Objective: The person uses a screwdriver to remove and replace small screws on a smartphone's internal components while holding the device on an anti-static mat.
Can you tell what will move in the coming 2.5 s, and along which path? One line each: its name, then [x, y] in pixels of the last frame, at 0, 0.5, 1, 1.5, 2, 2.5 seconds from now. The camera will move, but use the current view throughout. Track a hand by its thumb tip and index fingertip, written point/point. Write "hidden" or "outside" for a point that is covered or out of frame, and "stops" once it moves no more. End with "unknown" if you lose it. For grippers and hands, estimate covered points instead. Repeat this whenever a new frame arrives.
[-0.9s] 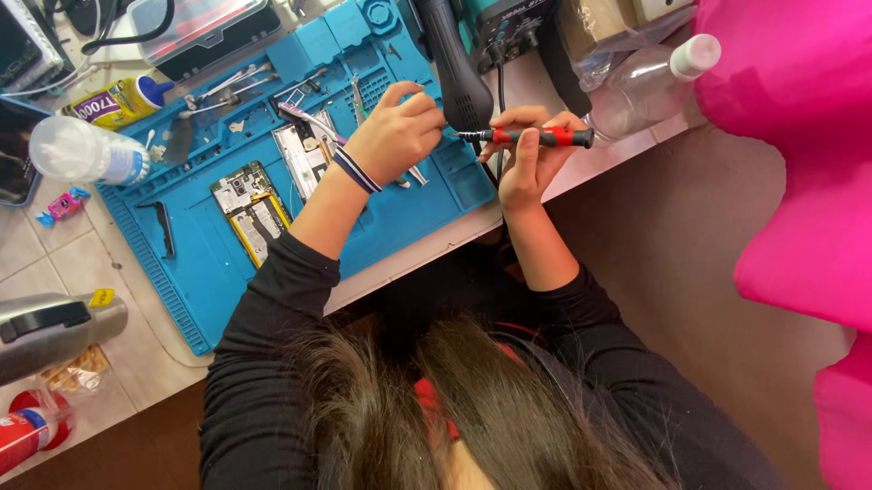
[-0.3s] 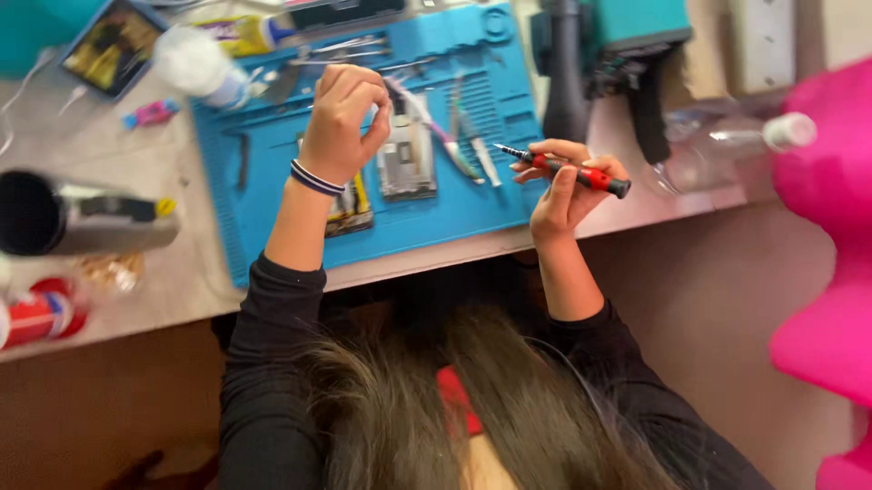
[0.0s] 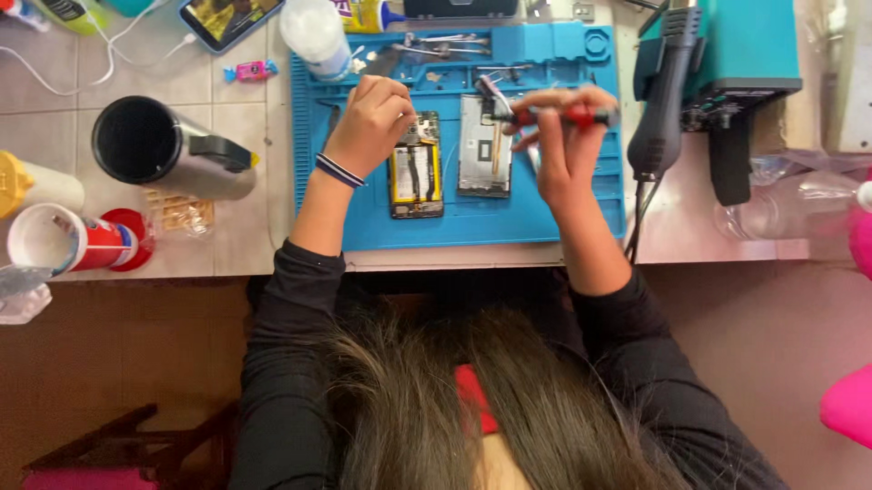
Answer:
red and black precision screwdriver: [552, 117] [462, 64] [457, 71] [444, 87] [434, 94] [435, 90]
left hand: [415, 114]/[406, 119] [405, 122]/[401, 128] [403, 122]/[401, 127] [399, 125]/[395, 125] stops
right hand: [549, 106]/[560, 103] [449, 68]/[449, 51] [442, 80]/[444, 61] [432, 96]/[432, 83] [422, 108]/[419, 95] [422, 104]/[422, 89]

